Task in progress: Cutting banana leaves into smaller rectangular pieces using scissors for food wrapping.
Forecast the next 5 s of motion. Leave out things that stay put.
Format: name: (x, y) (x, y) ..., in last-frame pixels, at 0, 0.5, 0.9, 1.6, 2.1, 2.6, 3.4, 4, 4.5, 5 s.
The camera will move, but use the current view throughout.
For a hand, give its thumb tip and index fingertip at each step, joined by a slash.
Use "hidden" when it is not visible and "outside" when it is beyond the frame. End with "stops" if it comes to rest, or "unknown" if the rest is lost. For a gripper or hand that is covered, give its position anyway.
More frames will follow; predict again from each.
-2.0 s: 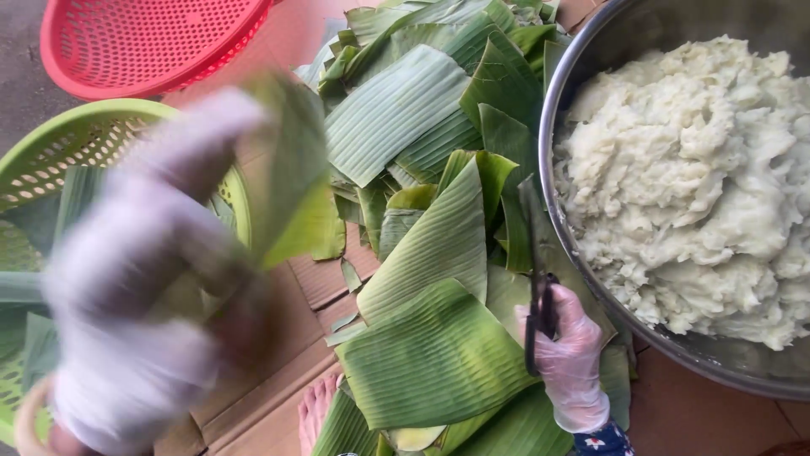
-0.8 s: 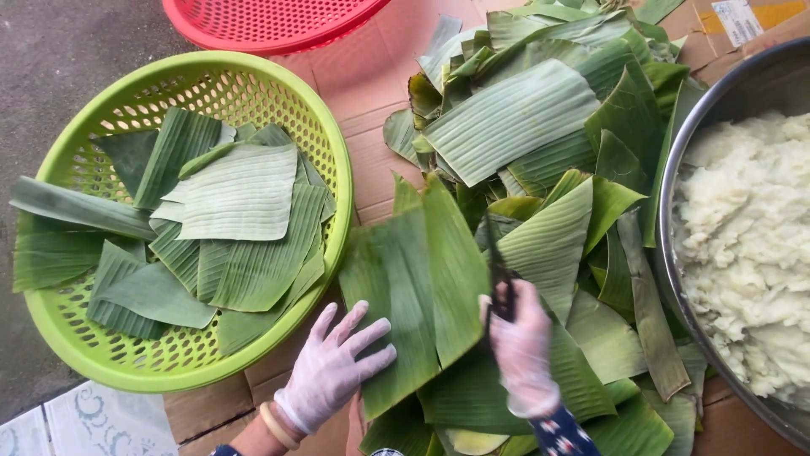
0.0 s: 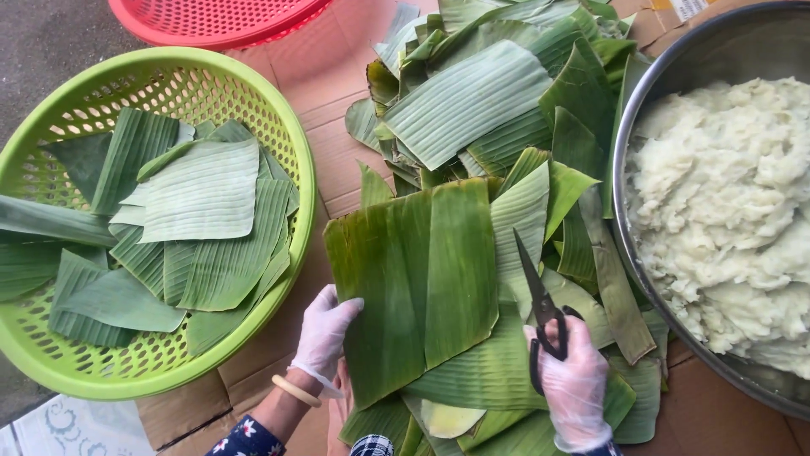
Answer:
black scissors: (543, 308) (430, 286) (453, 294) (559, 284) (558, 274) (573, 273) (589, 270) (601, 268) stops
brown-edged square banana leaf: (415, 285) (395, 300) (401, 296) (456, 293) (572, 379) (572, 379) (572, 379) (572, 379) (572, 379) hidden
pale ribbed banana leaf piece: (521, 228) (521, 228) (521, 228) (521, 228) (501, 238) (535, 280) (455, 266) (431, 264) (426, 278) (472, 374)
bright green banana leaf strip: (566, 190) (566, 190) (566, 190) (566, 190) (566, 190) (580, 229) (607, 305) (554, 352) (542, 324) (601, 363)
left hand: (356, 307)/(356, 304) (351, 325)/(352, 307) (352, 318)/(357, 317) (420, 383)/(428, 371) (438, 242)/(429, 226) (492, 354)/(504, 327) (422, 322)/(458, 302) (462, 334)/(472, 319) (444, 403)/(461, 354) (448, 371)/(458, 347)
right hand: (523, 337)/(544, 322) (434, 319)/(447, 299) (450, 329)/(457, 309) (553, 317)/(570, 297) (548, 314)/(566, 292) (561, 316)/(585, 283) (574, 310)/(582, 299) (578, 305)/(605, 278) (581, 309)/(609, 281) (576, 311)/(603, 282)

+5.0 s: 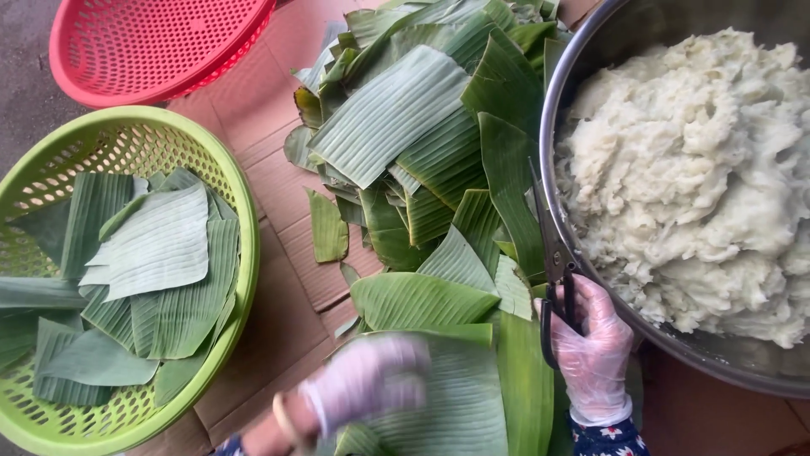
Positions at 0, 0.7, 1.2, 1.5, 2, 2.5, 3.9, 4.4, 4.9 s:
black scissors: (554, 263) (554, 273) (574, 262) (573, 259) (559, 264) (531, 277) (569, 276) (477, 321) (511, 276)
pale rectangular banana leaf: (390, 114) (378, 86) (421, 282) (450, 364) (422, 370) (422, 370) (422, 370) hidden hidden
olive green banana leaf piece: hidden (373, 144) (338, 198) (338, 198) (349, 247) (287, 324) stops
large dark ribbed banana leaf: hidden (420, 71) (420, 71) (420, 71) (420, 71) (422, 76) (395, 361) (408, 383) (408, 383)
dark glossy banana leaf piece: hidden hidden (409, 199) (409, 199) (409, 199) (409, 199) (409, 199) (409, 199) (363, 178)
left hand: (409, 393)/(419, 366) (366, 148)/(388, 115) (387, 391)/(393, 336) (431, 447)/(440, 438) (393, 272)/(412, 238) (403, 120)/(360, 87) (327, 324)/(336, 306) (390, 307)/(396, 300) (301, 160)/(292, 155)
right hand: (536, 314)/(562, 278) (532, 312)/(556, 275) (548, 304)/(571, 275) (551, 306)/(572, 279) (540, 305)/(562, 277) (518, 314)/(538, 283) (548, 313)/(575, 280) (483, 348)/(483, 319) (502, 312)/(510, 293)

